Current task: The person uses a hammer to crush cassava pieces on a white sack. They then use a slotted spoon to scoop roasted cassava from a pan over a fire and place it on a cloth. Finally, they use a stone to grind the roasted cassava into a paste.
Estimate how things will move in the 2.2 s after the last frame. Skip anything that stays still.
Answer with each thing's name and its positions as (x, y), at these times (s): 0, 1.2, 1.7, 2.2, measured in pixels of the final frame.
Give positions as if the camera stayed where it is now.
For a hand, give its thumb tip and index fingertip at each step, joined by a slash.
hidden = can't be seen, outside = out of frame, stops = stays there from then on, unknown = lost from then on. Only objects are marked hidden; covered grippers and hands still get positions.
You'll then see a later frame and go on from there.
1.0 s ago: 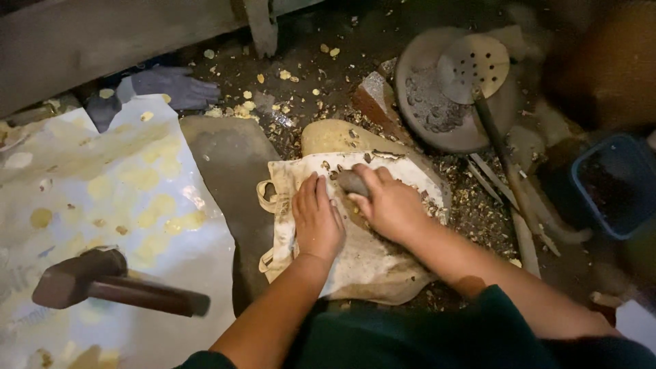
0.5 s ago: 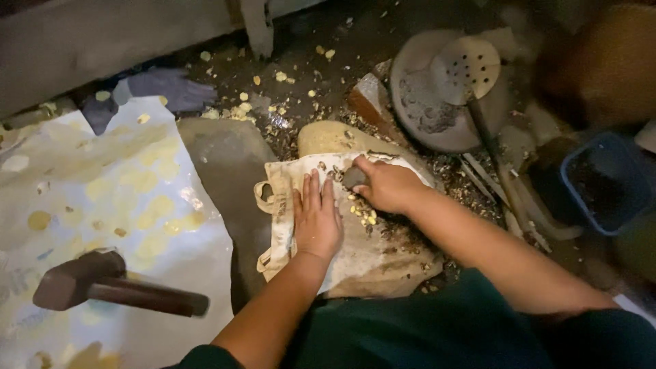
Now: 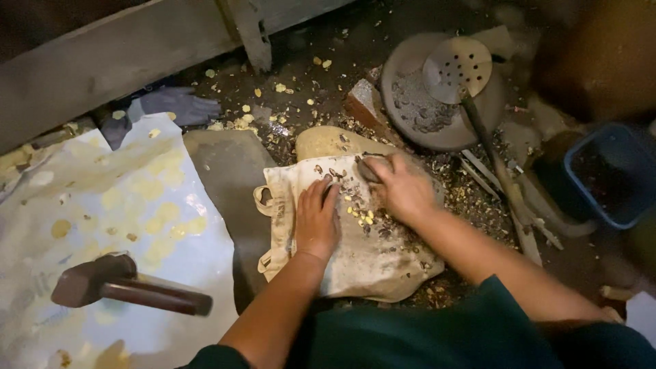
round gray stone: (369, 169) (384, 173) stops
left hand: (333, 209)/(337, 187) (344, 216)/(348, 209) (352, 212)/(355, 204) (333, 187)/(343, 196)
right hand: (380, 188)/(367, 159) (395, 208)/(398, 207) (408, 201)/(403, 200) (382, 214)/(375, 212)

